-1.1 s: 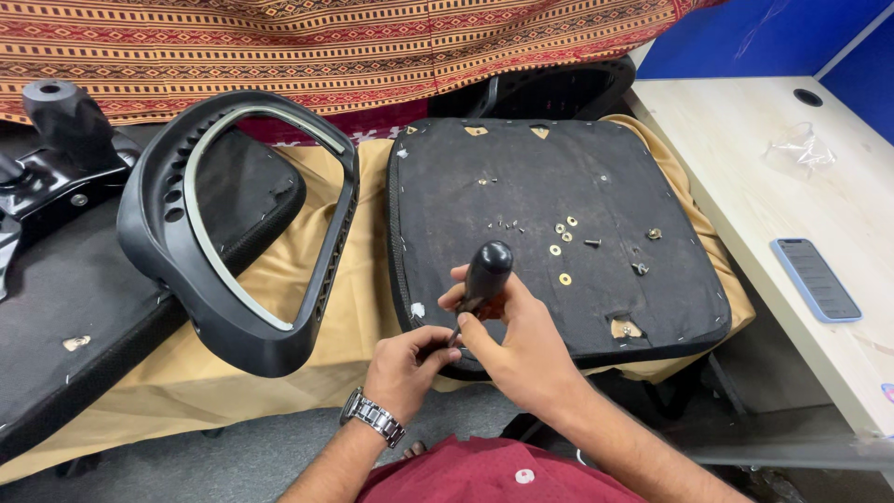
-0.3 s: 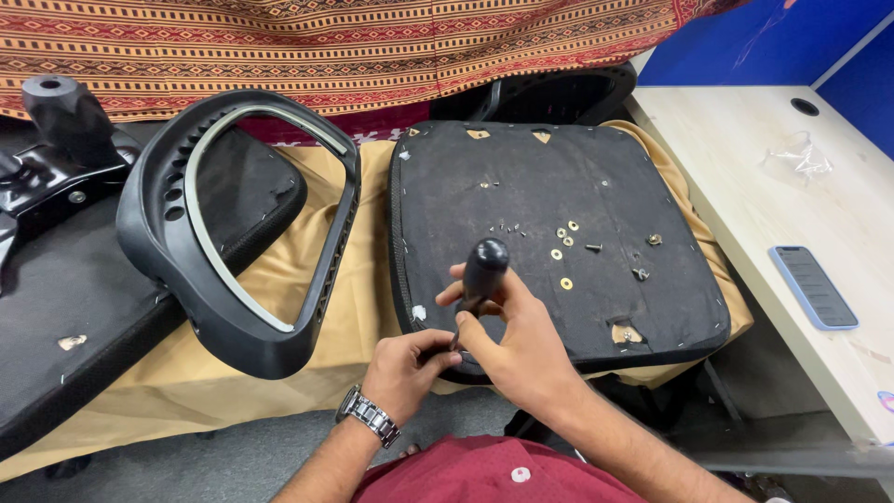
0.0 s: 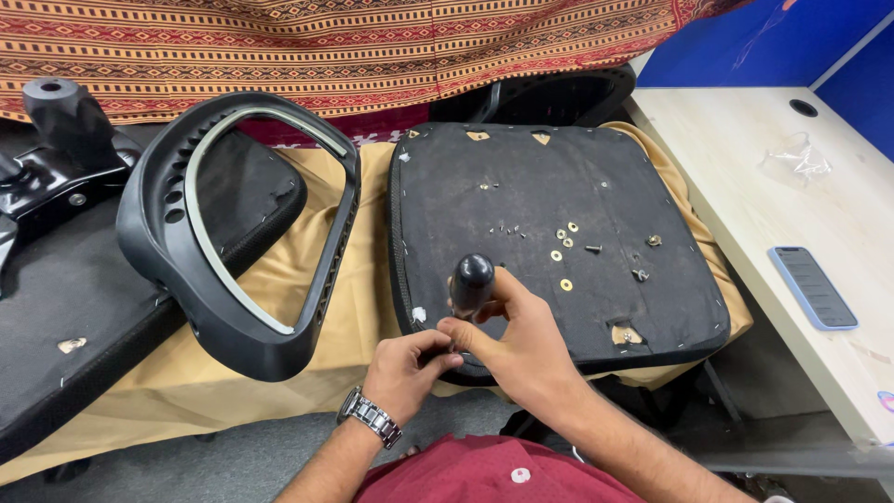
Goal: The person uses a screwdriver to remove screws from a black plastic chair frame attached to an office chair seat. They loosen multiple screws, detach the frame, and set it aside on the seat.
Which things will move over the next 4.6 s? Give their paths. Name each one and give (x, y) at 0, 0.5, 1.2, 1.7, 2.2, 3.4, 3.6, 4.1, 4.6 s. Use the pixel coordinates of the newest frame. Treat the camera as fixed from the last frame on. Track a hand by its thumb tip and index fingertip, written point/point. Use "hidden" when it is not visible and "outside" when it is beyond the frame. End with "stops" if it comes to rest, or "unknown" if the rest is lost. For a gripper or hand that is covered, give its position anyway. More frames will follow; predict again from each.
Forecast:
black-handled screwdriver: (468, 293) (474, 279) (465, 287) (458, 285) (469, 285) (476, 280) (469, 286) (485, 279) (475, 280)
right hand: (447, 327)/(455, 287) (459, 315)/(459, 276) (451, 321)/(453, 284) (449, 320)/(448, 290) (448, 320)/(450, 282) (451, 316)/(455, 272) (450, 318)/(454, 281) (462, 310)/(461, 266) (449, 317)/(459, 282)

